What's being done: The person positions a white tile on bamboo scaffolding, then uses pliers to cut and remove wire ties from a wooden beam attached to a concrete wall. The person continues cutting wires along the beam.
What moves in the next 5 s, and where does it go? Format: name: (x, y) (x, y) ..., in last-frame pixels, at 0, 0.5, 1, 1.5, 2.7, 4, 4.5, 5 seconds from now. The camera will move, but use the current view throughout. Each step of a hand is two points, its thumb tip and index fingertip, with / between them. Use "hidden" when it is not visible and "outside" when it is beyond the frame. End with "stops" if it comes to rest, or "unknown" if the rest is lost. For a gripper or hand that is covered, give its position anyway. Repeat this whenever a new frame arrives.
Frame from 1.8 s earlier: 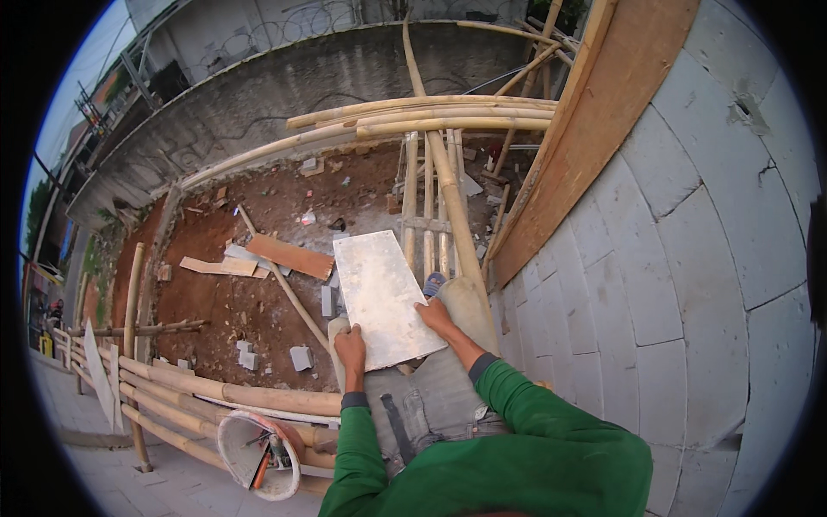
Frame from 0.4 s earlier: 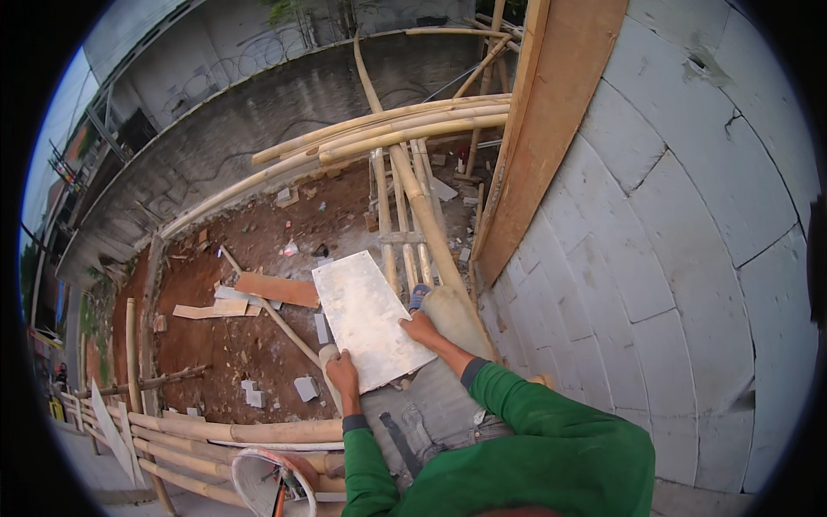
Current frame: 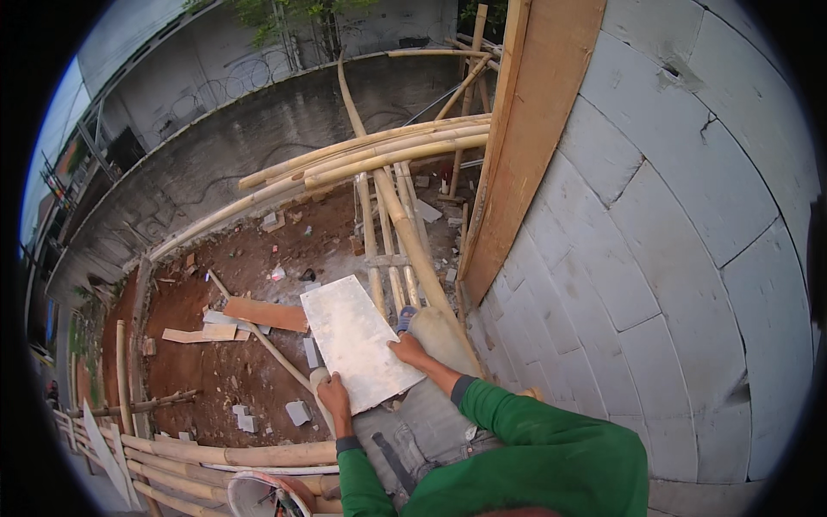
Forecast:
white rectangular tile: (357, 343) (335, 375) (332, 373) (335, 369) (332, 380) (331, 368) (337, 265) (378, 175)
left hand: (335, 373)/(334, 376) (347, 365)/(346, 370) (346, 364)/(346, 369) (347, 363)/(346, 367) (348, 366)/(346, 369) (348, 365)/(347, 369) (320, 379)/(328, 371) (346, 382)/(352, 380)
right hand: (386, 342)/(399, 342) (401, 331)/(405, 334) (401, 331)/(405, 333) (402, 330)/(402, 330) (404, 331)/(406, 337) (405, 332)/(401, 335) (405, 267)/(403, 261) (408, 224)/(412, 217)

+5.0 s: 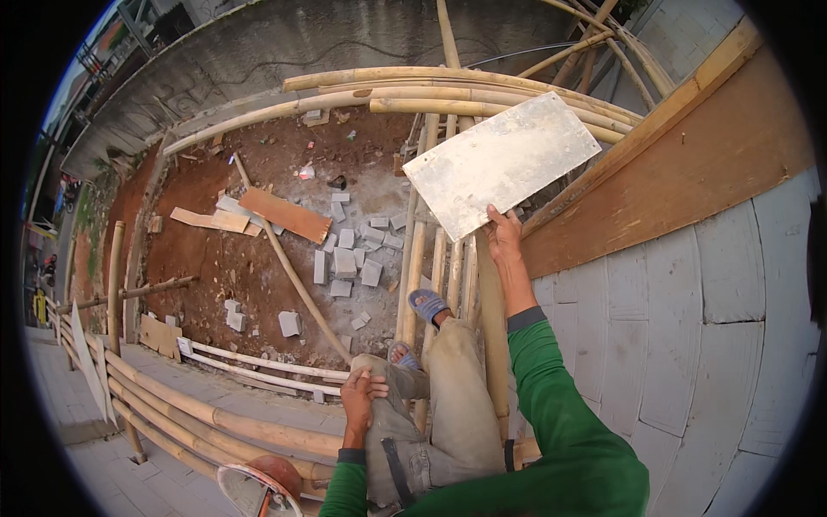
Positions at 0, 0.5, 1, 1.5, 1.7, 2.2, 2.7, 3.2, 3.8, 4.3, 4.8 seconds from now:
white rectangular tile: (501, 164) (503, 71) (477, 71) (477, 71) (477, 71) (477, 71) (477, 71) (477, 71) (477, 71) (477, 71) hidden
pliers with orange and blue handles: (263, 497) (263, 497) (263, 497) (263, 497) (276, 491) (273, 494) outside (306, 409) (393, 234) (406, 244) (360, 396)
left hand: (362, 371)/(368, 366) (379, 385)/(386, 385) (406, 385)/(410, 386) (283, 511)/(287, 507) (275, 500)/(282, 497) (272, 487)/(273, 485) outside (330, 409)/(286, 402) (383, 423)/(363, 426) (406, 413)/(389, 419) (434, 487)/(441, 482)
right hand: (489, 206)/(495, 196) (495, 105)/(496, 111) (466, 326)/(473, 313) (527, 246)/(529, 250) (535, 264)/(539, 265) (525, 246)/(521, 249) (376, 314)/(382, 309) (293, 392)/(312, 399) (420, 247)/(429, 246) (427, 259)/(436, 257) (393, 279)/(398, 273)

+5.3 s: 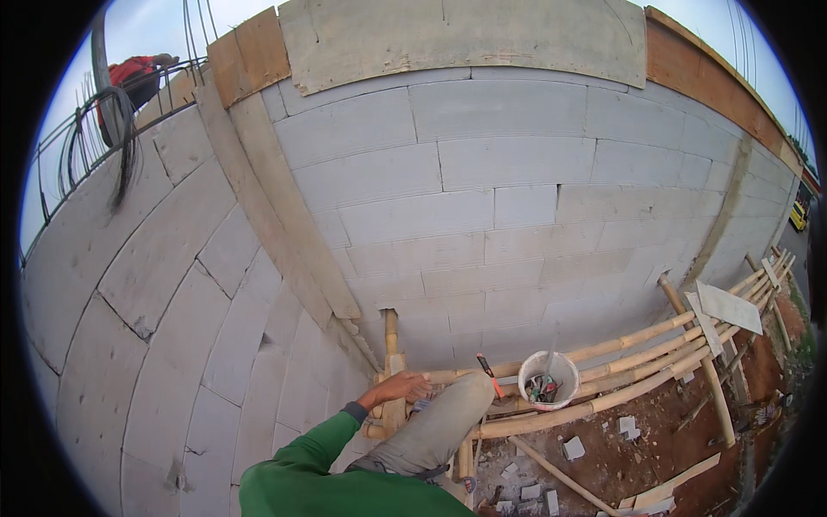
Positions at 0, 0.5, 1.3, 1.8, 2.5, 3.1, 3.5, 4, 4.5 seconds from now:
pliers with orange and blue handles: (504, 383) (514, 211) (547, 154) (565, 122) outside outside outside outside outside
thin dark wire tie: hidden hidden outside outside outside outside (459, 3) outside outside
left hand: (427, 374)/(431, 382) (391, 117)/(391, 103) outside outside outside outside outside stops
right hand: (493, 476)/(491, 481) (502, 224)/(503, 238) (543, 333)/(540, 351) (557, 122)/(554, 143) outside outside outside outside outside

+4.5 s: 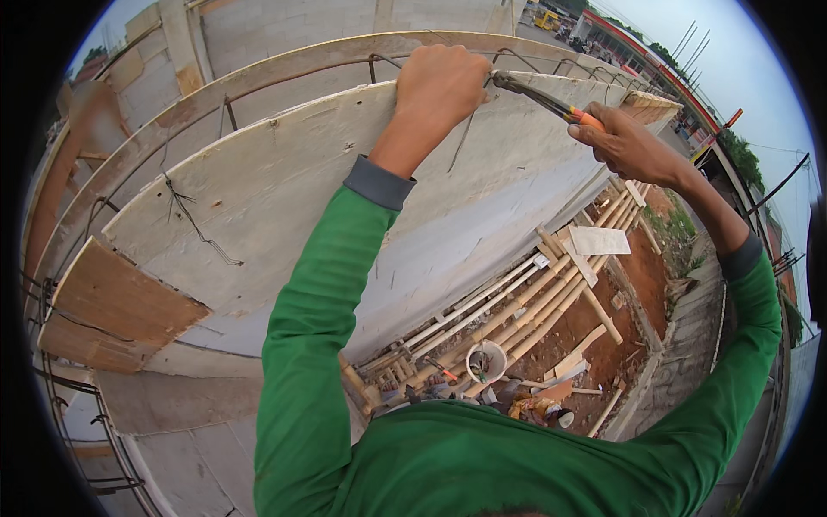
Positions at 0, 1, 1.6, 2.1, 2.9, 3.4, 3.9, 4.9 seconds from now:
pliers with orange and blue handles: (548, 102) (551, 140) (537, 191) (287, 173) (206, 175) (201, 176) (218, 157) (188, 83)
thin dark wire tie: (468, 127) hidden (433, 148) stops
thin dark wire tie: (195, 224) (195, 224) (195, 224) (195, 224) (209, 238) (203, 236) (187, 239) (201, 241)
left hand: (481, 96)/(483, 73) (478, 88)/(474, 88) (304, 158)/(309, 95) (205, 196)/(181, 143) (208, 183)/(183, 151) (211, 177)/(183, 145) (218, 196)/(175, 138) (200, 166)/(183, 148)
right hand: (577, 136)/(589, 139) (562, 152)/(564, 177) (558, 235)/(537, 225) (335, 225)/(377, 230) (262, 205)/(320, 173) (260, 194)/(290, 160) (245, 172)/(348, 177) (213, 47)/outside

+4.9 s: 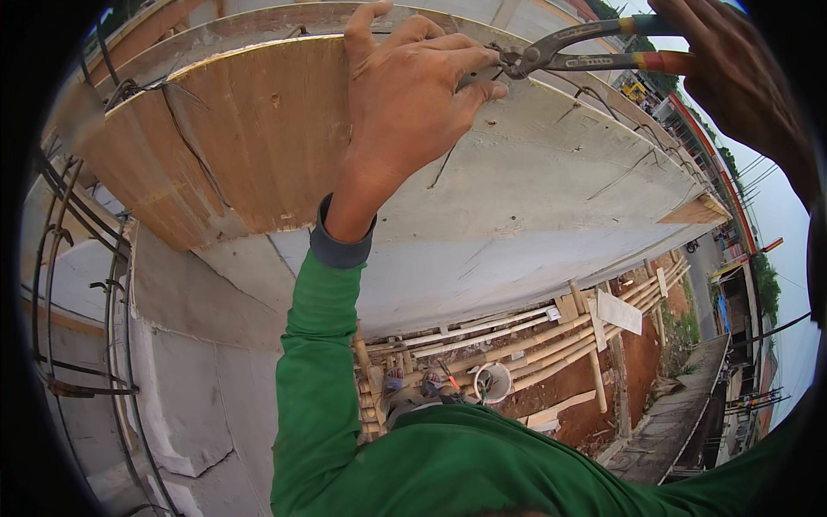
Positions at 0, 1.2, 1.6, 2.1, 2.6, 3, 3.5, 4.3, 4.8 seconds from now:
pliers with orange and blue handles: (594, 45) (634, 130) (628, 86) (627, 125) (622, 105) (611, 71) (593, 65) (616, 94) (607, 62)
thin dark wire tie: (455, 145) (458, 165) (461, 163) (464, 162) (471, 142) (470, 139) (452, 131) (475, 131) (456, 125)
left hand: (514, 90)/(497, 61) (518, 80)/(518, 70) (515, 82)/(513, 74) (521, 86)/(513, 72) (506, 75)/(508, 65) (498, 95)/(503, 60) (485, 101)/(495, 56) (498, 109)/(505, 66) (491, 102)/(494, 65)
right hand: (673, 81)/(703, 59) (694, 153)/(699, 187) (668, 149)/(683, 93) (681, 171)/(695, 125) (691, 149)/(696, 142) (689, 119)/(707, 78) (672, 132)/(695, 98) (687, 128)/(699, 116) (698, 84)/(681, 32)

